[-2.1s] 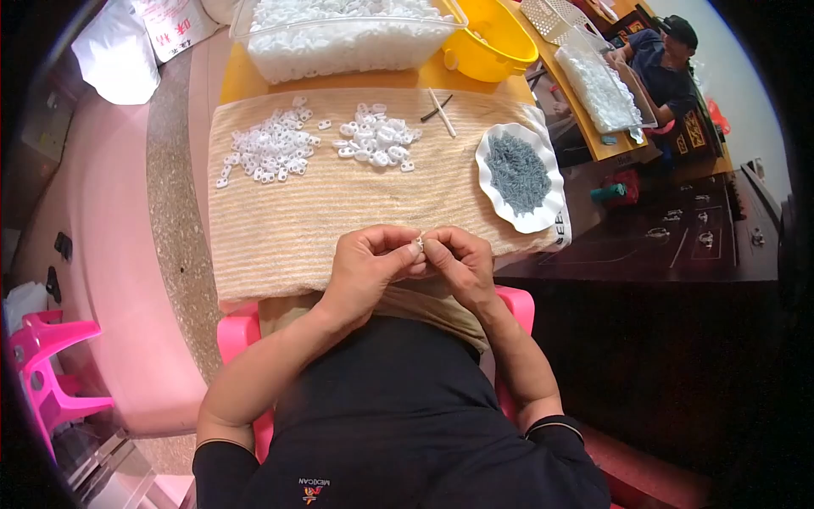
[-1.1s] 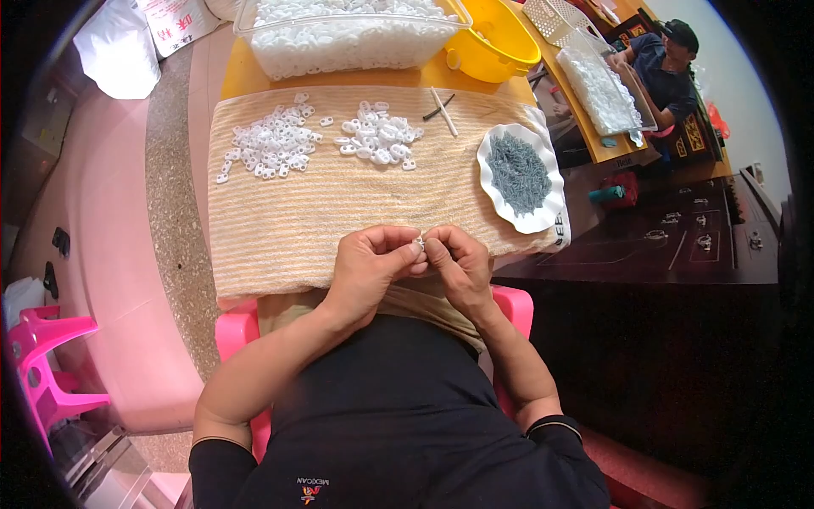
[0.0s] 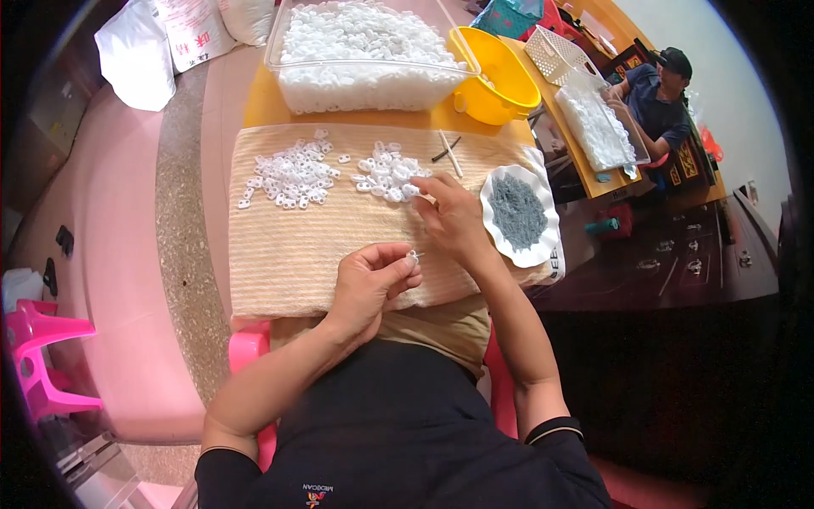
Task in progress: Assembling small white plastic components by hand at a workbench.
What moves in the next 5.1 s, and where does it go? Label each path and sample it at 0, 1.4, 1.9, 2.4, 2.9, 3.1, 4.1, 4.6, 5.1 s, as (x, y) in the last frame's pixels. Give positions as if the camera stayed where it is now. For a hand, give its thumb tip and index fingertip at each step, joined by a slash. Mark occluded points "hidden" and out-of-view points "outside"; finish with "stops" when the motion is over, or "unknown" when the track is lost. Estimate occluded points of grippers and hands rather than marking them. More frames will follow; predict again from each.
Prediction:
white oval plastic shell: (411, 191) (427, 242) (419, 251) (419, 250) (424, 244) (422, 246) (417, 252) (418, 256) (426, 255)
right hand: (421, 198)/(419, 184) (432, 250)/(427, 234) (423, 262)/(414, 244) (423, 265)/(415, 244) (426, 261)/(419, 243) (424, 265)/(418, 245) (420, 270)/(412, 249) (422, 275)/(413, 254) (430, 271)/(419, 253)

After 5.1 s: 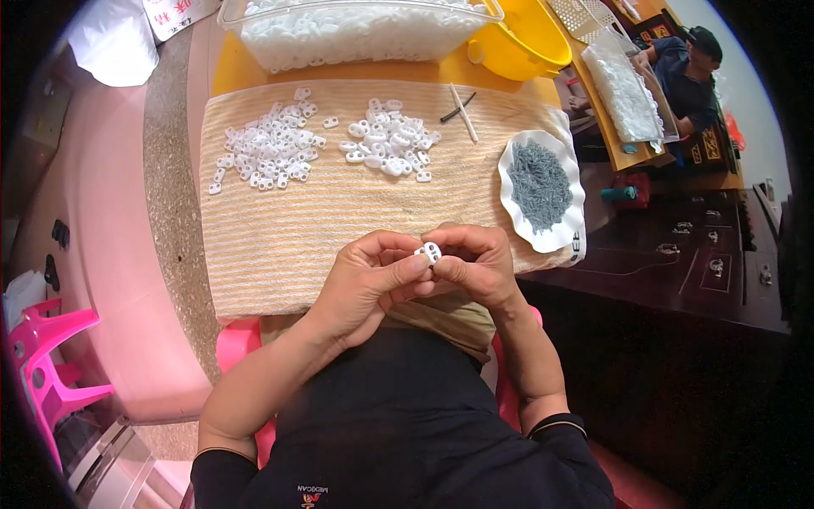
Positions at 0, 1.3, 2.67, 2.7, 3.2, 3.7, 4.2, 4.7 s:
small white plastic insert: hidden hidden hidden hidden (423, 170) (411, 228) (416, 247) (413, 250)
left hand: (416, 256)/(418, 244) (426, 268)/(418, 268) (416, 246)/(413, 251) (415, 245)/(412, 250) (414, 246)/(413, 249) (409, 237)/(412, 237) (407, 244)/(407, 246) (415, 253)/(414, 241)
right hand: (436, 266)/(424, 240) (434, 280)/(421, 255) (421, 168)/(420, 153) (420, 171)/(419, 155) (430, 180)/(435, 177) (417, 236)/(418, 229) (454, 252)/(457, 243) (520, 234)/(534, 219)

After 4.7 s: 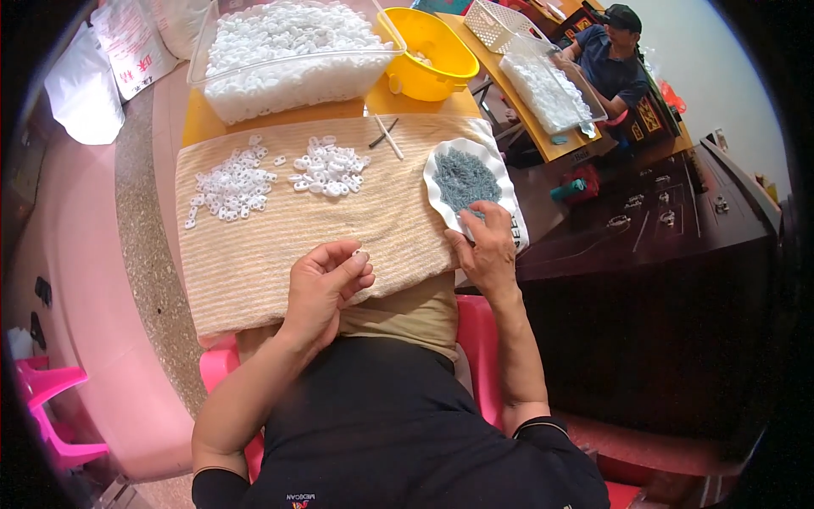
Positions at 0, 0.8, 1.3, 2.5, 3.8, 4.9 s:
small white plastic insert: (357, 255) (366, 260) (369, 258) (371, 259) (378, 264) (376, 267)
left hand: (360, 256)/(358, 248) (367, 261)/(365, 254) (367, 260)/(365, 254) (368, 260)/(370, 248) (375, 268)/(379, 259) (375, 269)/(378, 261)
right hand: (456, 230)/(466, 215) (452, 233)/(459, 218) (445, 239)/(446, 234) (397, 251)/(392, 248) (390, 262)/(386, 257) (388, 263)/(378, 265)

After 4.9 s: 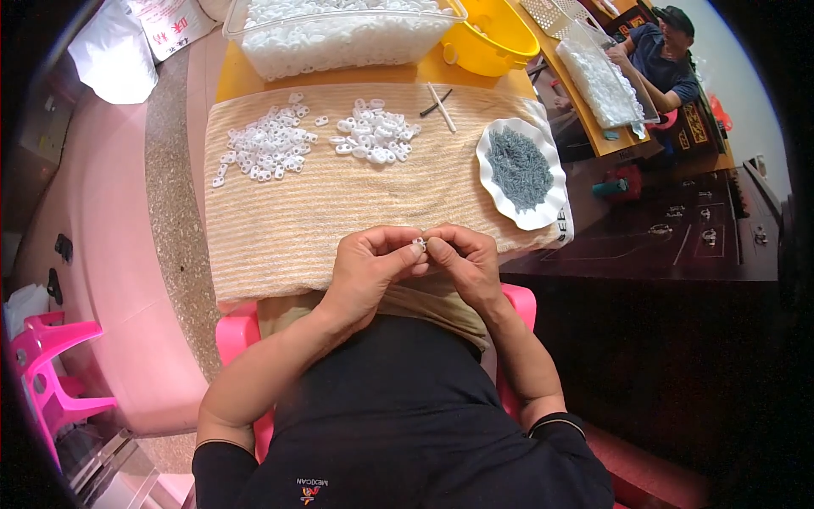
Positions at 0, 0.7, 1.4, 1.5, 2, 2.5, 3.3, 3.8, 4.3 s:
small white plastic insert: (418, 244) (419, 245) (420, 242) (419, 240) (398, 219) stops
tiny metal spring: (424, 239) (423, 237) (424, 237) (424, 234) (406, 213) (403, 209) hidden hidden hidden
white oval plastic shell: hidden hidden hidden hidden hidden (398, 157) (432, 173) (431, 180) (430, 187)
left hand: (417, 245)/(421, 237) (418, 247)/(420, 239) (417, 244)/(419, 236) (415, 242)/(417, 234) (395, 221)/(397, 212) stops
right hand: (432, 241)/(420, 241) (430, 243)/(424, 246) (432, 238)/(422, 234) (441, 230)/(430, 228) (387, 169)/(392, 152) (404, 154)/(403, 148) (439, 178)/(432, 164) (439, 189)/(427, 174) (432, 201)/(426, 177)

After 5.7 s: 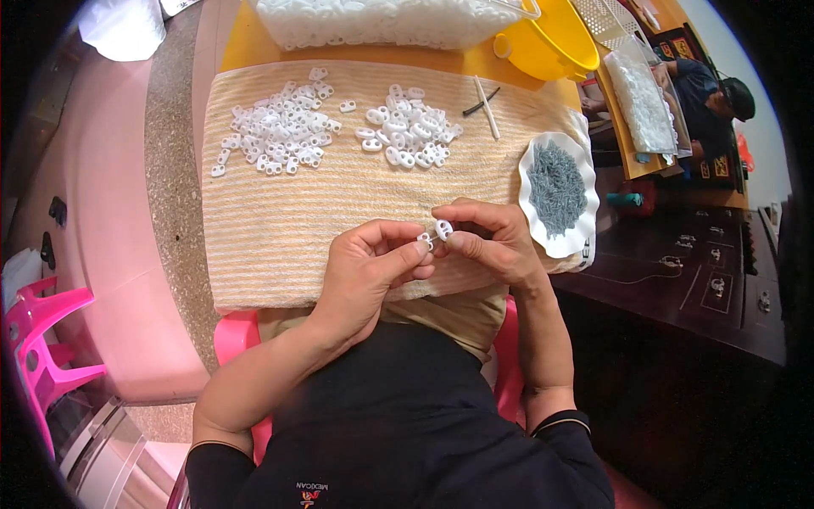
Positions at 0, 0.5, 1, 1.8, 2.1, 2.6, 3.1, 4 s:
right hand: (451, 239)/(436, 215) (452, 243)/(437, 220) (450, 243)/(435, 224) (451, 244)/(436, 223) (446, 249)/(430, 224) (444, 249)/(428, 226) (442, 253)/(426, 230) (451, 252)/(433, 227)

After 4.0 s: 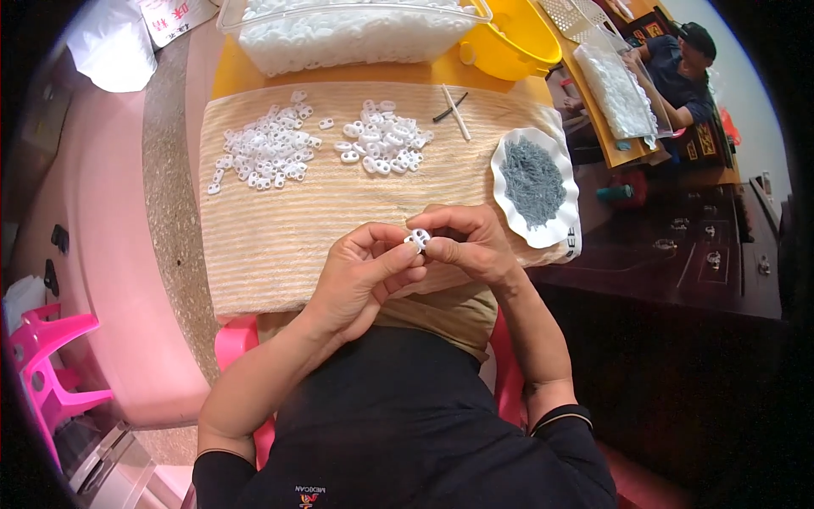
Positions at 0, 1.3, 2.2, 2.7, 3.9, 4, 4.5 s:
small white plastic insert: hidden hidden hidden hidden (416, 142) (415, 142) (424, 178)
left hand: (406, 246)/(406, 236) (405, 256)/(402, 254) (413, 257)/(407, 255) (409, 249)/(407, 255) (418, 253)/(416, 259) (418, 254)/(415, 259) (403, 239)/(407, 239)
right hand: (429, 247)/(410, 226) (418, 262)/(404, 239) (426, 257)/(422, 251) (477, 168)/(471, 160) (428, 146)/(428, 141) (429, 146)/(429, 141) (428, 181)/(424, 178)

